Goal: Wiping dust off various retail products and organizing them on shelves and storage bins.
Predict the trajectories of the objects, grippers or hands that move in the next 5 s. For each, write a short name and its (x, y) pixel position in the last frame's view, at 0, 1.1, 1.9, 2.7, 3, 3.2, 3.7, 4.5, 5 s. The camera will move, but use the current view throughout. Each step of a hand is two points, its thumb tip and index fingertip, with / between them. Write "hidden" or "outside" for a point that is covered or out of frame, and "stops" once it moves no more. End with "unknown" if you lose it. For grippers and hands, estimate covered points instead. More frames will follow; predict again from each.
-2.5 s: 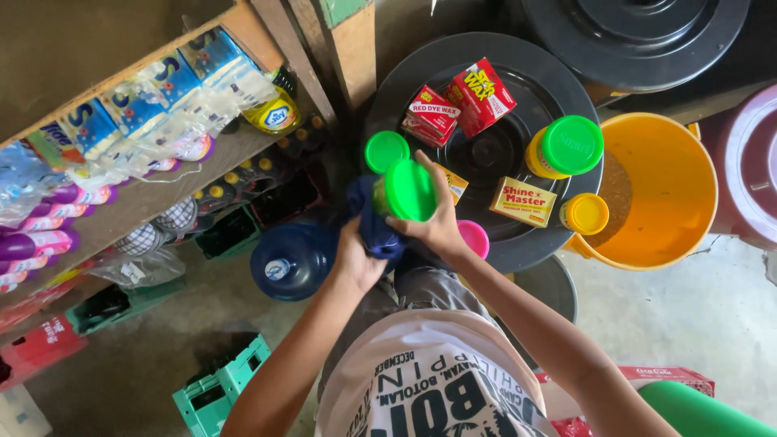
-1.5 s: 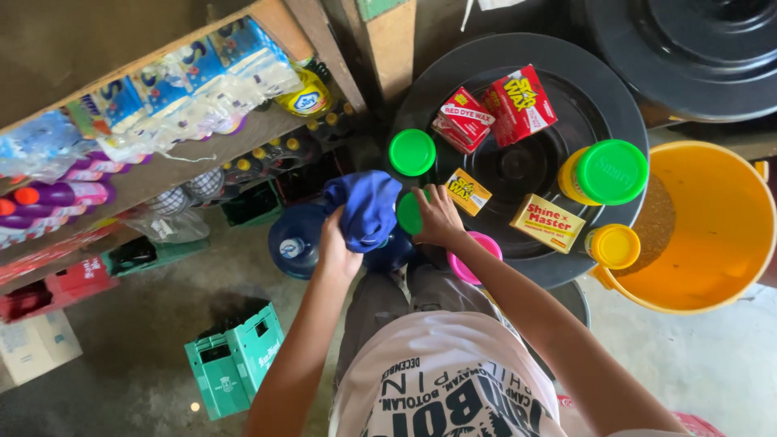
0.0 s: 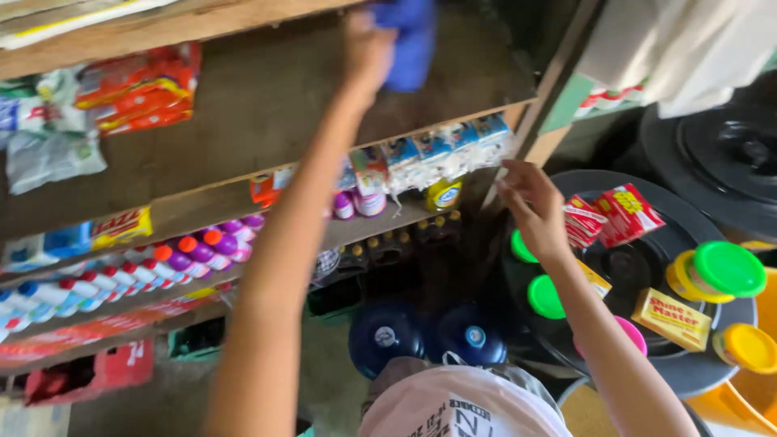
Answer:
blue cloth: (407, 40) (361, 9) (759, 210) (714, 269) (660, 240) (689, 250) stops
green tub with green lid: (548, 297) (548, 297) (548, 297) (584, 281) (570, 277) (577, 262) (626, 173) outside outside
left hand: (390, 32)/(383, 19) outside (615, 179)/(610, 154) (568, 287)/(574, 263) (546, 300)/(563, 258) (571, 284)/(555, 252) (573, 201)/(586, 147) (494, 8)/outside outside
right hand: (502, 187)/(505, 166) (460, 156)/(478, 97) (645, 190)/(703, 144) (665, 264)/(691, 265) (615, 255)/(640, 241) (618, 249)/(647, 232) (613, 204)/(617, 150) (570, 124)/(588, 84) (601, 124)/(605, 96)

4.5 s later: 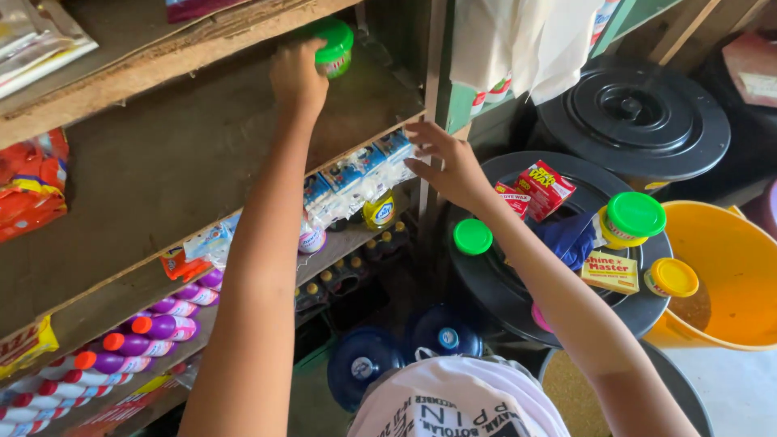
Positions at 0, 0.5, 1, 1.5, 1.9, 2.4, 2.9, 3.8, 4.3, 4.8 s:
green tub with green lid: (328, 47) (321, 43) hidden hidden hidden hidden (297, 64) hidden hidden hidden
green tub with green lid: (472, 237) (472, 237) (472, 237) (455, 233) (467, 219) (375, 154) (321, 115) (316, 64) (315, 44) (276, 81)
left hand: (322, 69)/(322, 44) (306, 55)/(305, 29) (480, 226)/(483, 209) (460, 252)/(449, 214) (459, 223)/(457, 219) (385, 201)/(352, 164) (327, 150)/(303, 114) unknown
right hand: (408, 165)/(409, 126) (433, 157)/(426, 133) (495, 178)/(488, 165) (557, 240)/(550, 236) (481, 238)/(483, 202) (403, 167)/(395, 131) (404, 145)/(391, 119) (399, 165)/(383, 147) (413, 177)/(397, 162) (404, 177)/(389, 162)

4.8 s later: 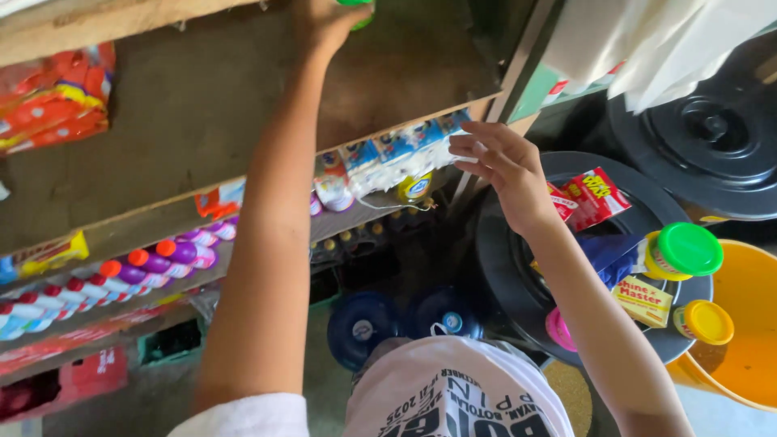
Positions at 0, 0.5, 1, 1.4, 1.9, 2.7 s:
green tub with green lid: (357, 12) (195, 50) hidden hidden hidden hidden
pink tub with pink lid: (560, 329) (560, 329) (560, 329) (564, 297) (559, 299) (527, 231)
left hand: (367, 8)/outside (204, 54)/(170, 25) (280, 29)/(272, 22) (413, 153)/(403, 127) (548, 305)/(534, 283) (500, 236)/(482, 216)
right hand: (479, 146)/(464, 127) (383, 156)/(369, 144) (420, 198)/(408, 186) (584, 285)/(586, 282) (585, 306)/(568, 308) (528, 239)/(526, 235)

